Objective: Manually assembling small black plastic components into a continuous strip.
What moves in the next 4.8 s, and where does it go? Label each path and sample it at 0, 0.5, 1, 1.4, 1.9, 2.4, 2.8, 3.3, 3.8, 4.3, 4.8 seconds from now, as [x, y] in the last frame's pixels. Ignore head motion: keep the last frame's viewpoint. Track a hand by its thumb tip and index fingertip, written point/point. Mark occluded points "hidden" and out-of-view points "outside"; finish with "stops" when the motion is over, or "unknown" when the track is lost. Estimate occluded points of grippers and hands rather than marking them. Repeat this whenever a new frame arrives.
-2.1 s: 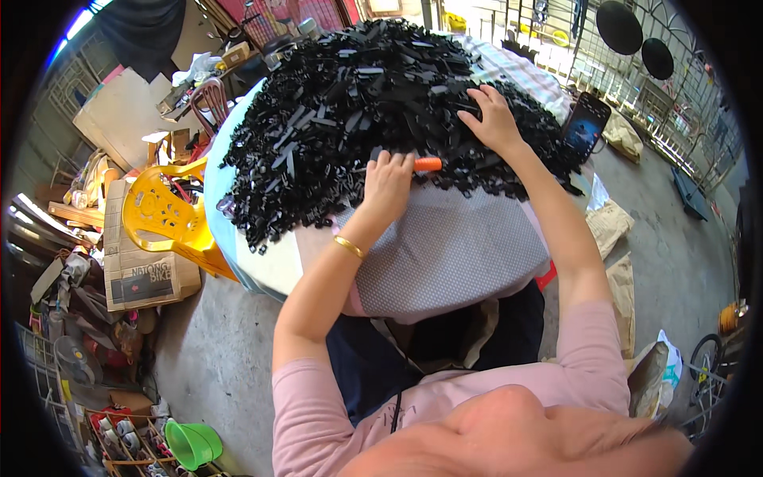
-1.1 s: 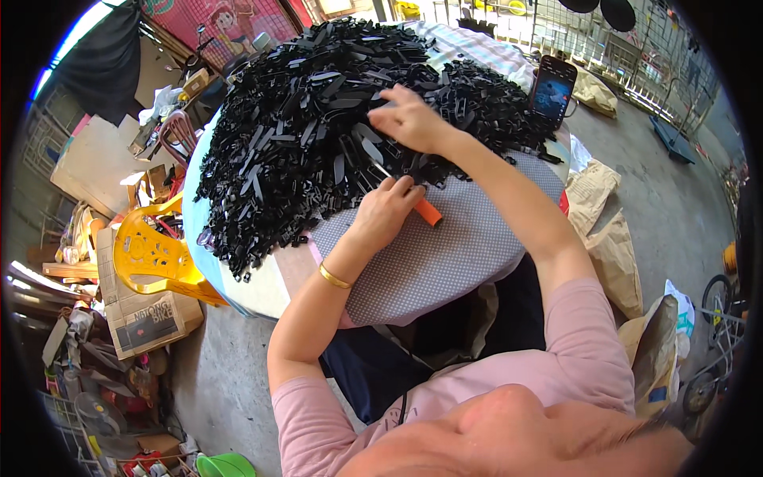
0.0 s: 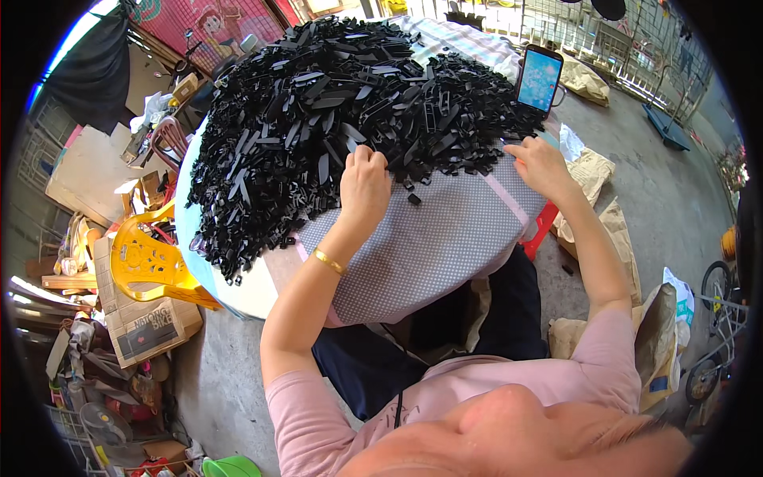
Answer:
orange-handled screwdriver: [525, 149] [517, 144] [510, 139] [503, 135] stops
black oblong plastic piece: hidden [386, 170] [389, 168] [385, 175] [388, 175] [389, 176] [382, 176] [457, 181] [477, 197] [416, 218] [416, 218]
left hand: [382, 173]/[380, 166] [387, 178]/[380, 163] [388, 181]/[382, 159] [372, 166]/[384, 160] [382, 171]/[389, 154] [385, 171]/[392, 154] [378, 170]/[385, 153] [408, 190]/[408, 168] [408, 205]/[410, 193] [368, 177]/[351, 167] [340, 183]/[337, 163]
right hand: [518, 162]/[510, 152] [486, 149]/[484, 139] [486, 136]/[486, 128] [391, 132]/[381, 123] [398, 159]/[395, 150] [398, 162]/[392, 149] [390, 176]/[385, 157] [461, 190]/[452, 164] [479, 208]/[471, 186] [431, 196]/[433, 176] [441, 150]/[441, 146]

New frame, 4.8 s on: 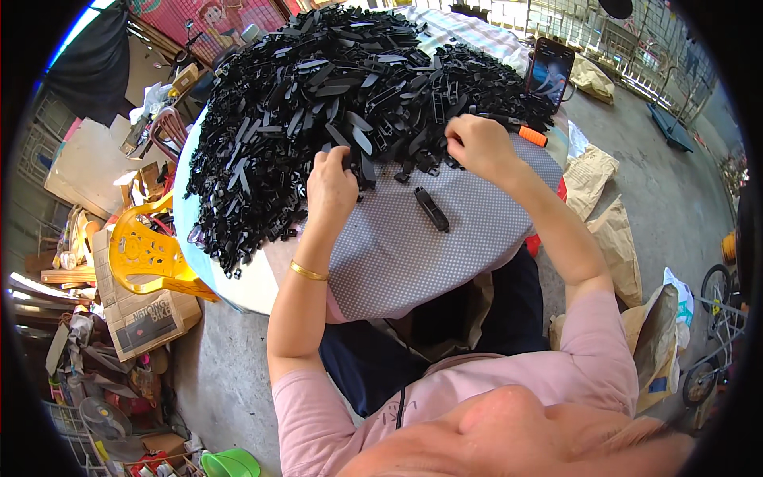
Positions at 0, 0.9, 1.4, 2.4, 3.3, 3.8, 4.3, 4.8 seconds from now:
black oblong plastic piece: [349, 161] [385, 158] [390, 160] [442, 205] [433, 211] stops
black oblong plastic piece: hidden hidden hidden [368, 168] [376, 162] [365, 157] [393, 162] [390, 164]
left hand: [346, 173]/[343, 152] [375, 162]/[385, 139] [387, 163]/[388, 140] [381, 169]/[367, 155] [376, 167]/[379, 155] [381, 164]/[377, 157] [391, 159]/[395, 143] [385, 160]/[388, 140]
right hand: [450, 141]/[450, 137] [398, 138]/[396, 128] [397, 152]/[390, 137] [436, 200]/[439, 185] [430, 162]/[436, 157] [392, 154]/[387, 145] [401, 147]/[396, 138] [398, 156]/[389, 145]

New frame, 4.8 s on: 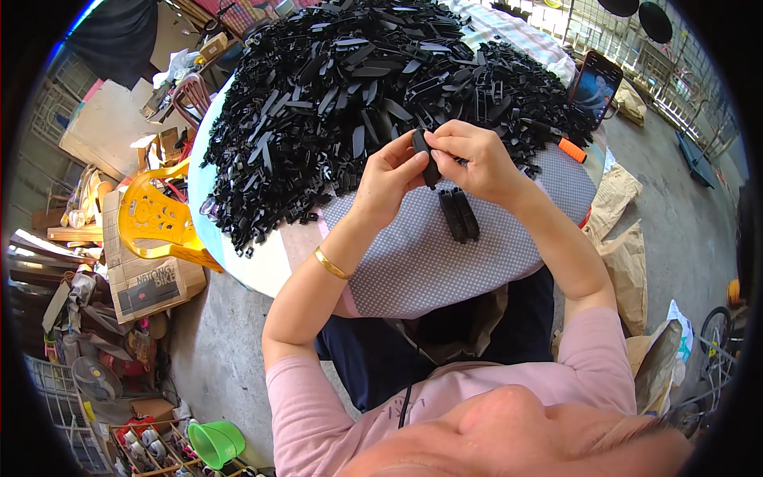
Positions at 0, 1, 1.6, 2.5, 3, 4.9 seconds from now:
black oblong plastic piece: [426, 159] [426, 162] [488, 193] [475, 215] stops
black oblong plastic piece: hidden hidden [372, 140] [384, 124] [420, 136] [418, 157]
left hand: [421, 153]/[425, 132] [418, 154]/[425, 139] [383, 142]/[365, 123] [375, 127]/[373, 117] [407, 143]/[405, 130] [408, 141]/[417, 127]
right hand: [436, 151]/[428, 138] [427, 166]/[422, 141] [489, 200]/[479, 171] [442, 129]/[446, 120] [434, 128]/[433, 123] [423, 166]/[417, 140]

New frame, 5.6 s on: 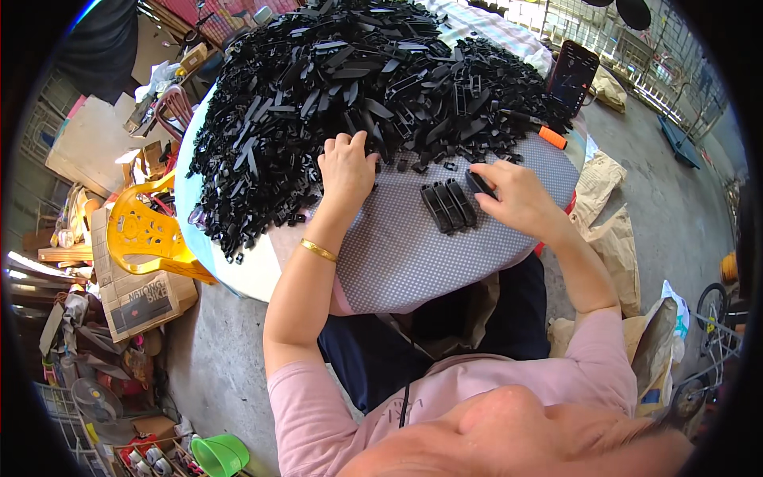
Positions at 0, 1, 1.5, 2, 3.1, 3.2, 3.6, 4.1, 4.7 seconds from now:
black oblong plastic piece: [482, 185] [473, 204] stops
black oblong plastic piece: hidden [378, 122] [414, 148] [409, 146] [403, 151] [404, 153] [464, 144] [484, 202] [484, 202]
black oblong plastic piece: hidden hidden hidden hidden hidden hidden hidden [357, 144] [386, 139]
left hand: [370, 154]/[359, 134] [375, 140]/[369, 130] [396, 143]/[407, 130] [401, 147]/[402, 127] [397, 143]/[399, 125] [396, 144]/[398, 127] [379, 139]/[374, 123] [359, 146]/[356, 136] [380, 140]/[385, 121]
right hand: [482, 195]/[473, 168] [429, 131]/[425, 123] [420, 126]/[422, 116] [417, 131]/[416, 123] [410, 147]/[406, 131] [407, 151]/[405, 134] [465, 158]/[457, 129] [478, 177]/[476, 171] [456, 145]/[460, 138]

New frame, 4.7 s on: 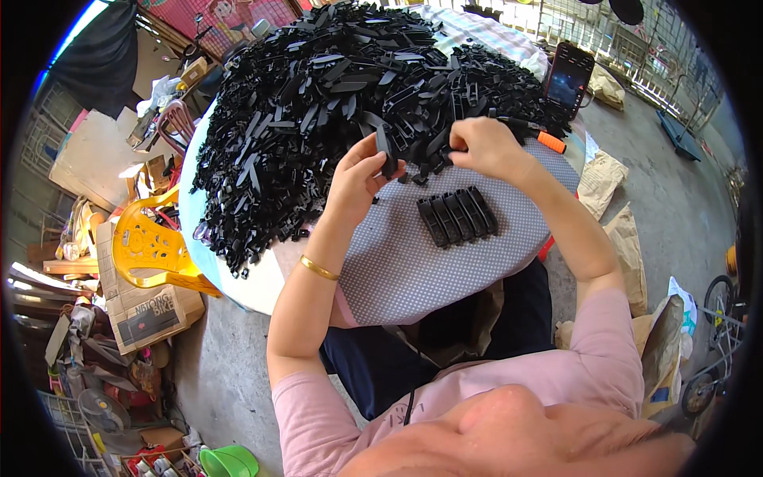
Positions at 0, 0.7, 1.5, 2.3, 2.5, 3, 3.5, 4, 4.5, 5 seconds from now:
black oblong plastic piece: [386, 151] [409, 158] [437, 122] [499, 208] stops
black oblong plastic piece: hidden hidden hidden [387, 150] [379, 155] [394, 166] [398, 168] [394, 167] [414, 162] [416, 167]
left hand: [380, 153]/[385, 133] [399, 161]/[409, 139] [395, 159]/[398, 130] [374, 153]/[369, 138] [360, 151]/[357, 143] [386, 143]/[390, 152] [384, 151]/[397, 149] [377, 144]/[394, 147] [402, 160]/[413, 146] [412, 164]/[418, 153]
right hand: [455, 154]/[459, 147] [417, 136]/[416, 128] [445, 140]/[436, 109] [488, 161]/[488, 153] [481, 160]/[484, 155] [486, 164]/[489, 163] [429, 135]/[419, 122] [420, 159]/[412, 150] [428, 147]/[423, 137] [424, 161]/[415, 144]

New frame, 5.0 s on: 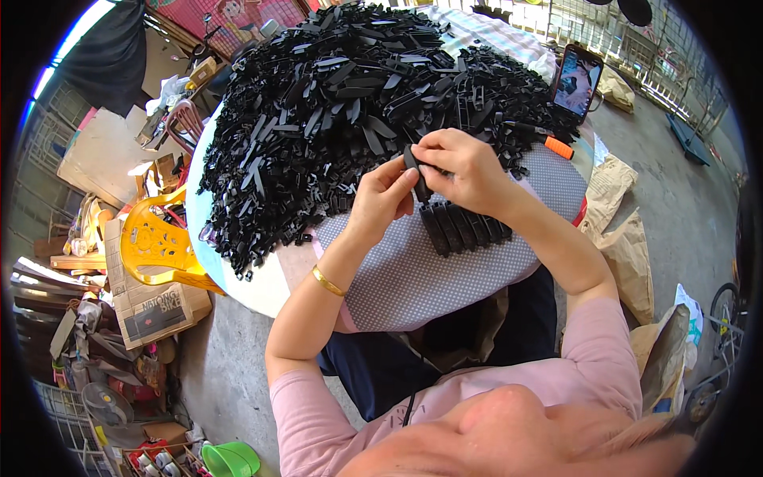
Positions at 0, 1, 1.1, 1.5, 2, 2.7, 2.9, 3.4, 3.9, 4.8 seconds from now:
black oblong plastic piece: [416, 174] [520, 203] [514, 205] [511, 214] stops
black oblong plastic piece: hidden [395, 167] [391, 171] [376, 159] [389, 162] [396, 171] [399, 166] [422, 182] [423, 181] [417, 181]
left hand: [414, 170]/[420, 158] [407, 173]/[384, 157] [398, 177]/[384, 163] [381, 158]/[372, 149] [389, 155]/[396, 153] [387, 160]/[397, 143] [397, 161]/[407, 147] [415, 174]/[423, 155] [415, 174]/[420, 156] [406, 168]/[410, 151]
right hand: [426, 168]/[416, 150] [518, 212]/[512, 183] [513, 210]/[509, 184] [506, 171]/[506, 160] [471, 148]/[471, 138] [431, 137]/[424, 134] [445, 133]/[431, 127] [444, 146]/[429, 128] [431, 159]/[429, 153] [421, 183]/[409, 160]

